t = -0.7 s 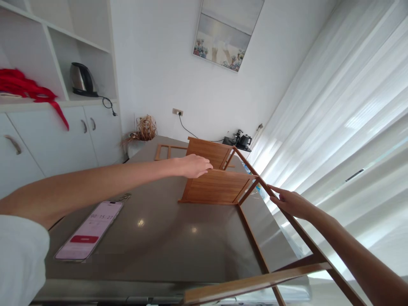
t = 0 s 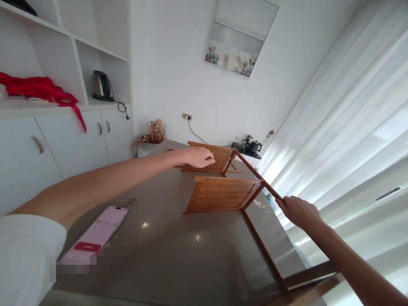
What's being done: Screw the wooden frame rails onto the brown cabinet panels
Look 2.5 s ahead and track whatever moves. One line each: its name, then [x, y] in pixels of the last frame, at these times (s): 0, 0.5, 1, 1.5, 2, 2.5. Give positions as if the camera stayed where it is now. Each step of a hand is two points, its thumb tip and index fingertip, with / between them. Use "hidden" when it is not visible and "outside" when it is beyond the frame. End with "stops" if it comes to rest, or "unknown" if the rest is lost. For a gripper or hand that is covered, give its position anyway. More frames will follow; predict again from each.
brown wooden three-panel cabinet assembly: [223, 195] [226, 196] [228, 206] [225, 209] [229, 201] [229, 204]
left hand: [211, 166]/[212, 161] [192, 148]/[192, 144] [173, 156]/[173, 151] [154, 170]/[148, 168] [147, 195]/[134, 198] [158, 165]/[140, 171]
right hand: [275, 203]/[285, 207] [278, 199]/[286, 208] [275, 195]/[282, 198] [257, 181]/[262, 178] [241, 167]/[245, 164] [245, 165]/[250, 161]

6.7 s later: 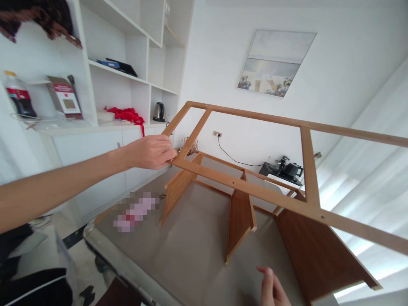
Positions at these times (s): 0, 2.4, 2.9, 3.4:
ladder-shaped wooden rail frame: [309, 166] [340, 78] outside [239, 258]
left hand: [172, 156]/[166, 161] outside outside/[214, 270] [232, 255]/[227, 232]

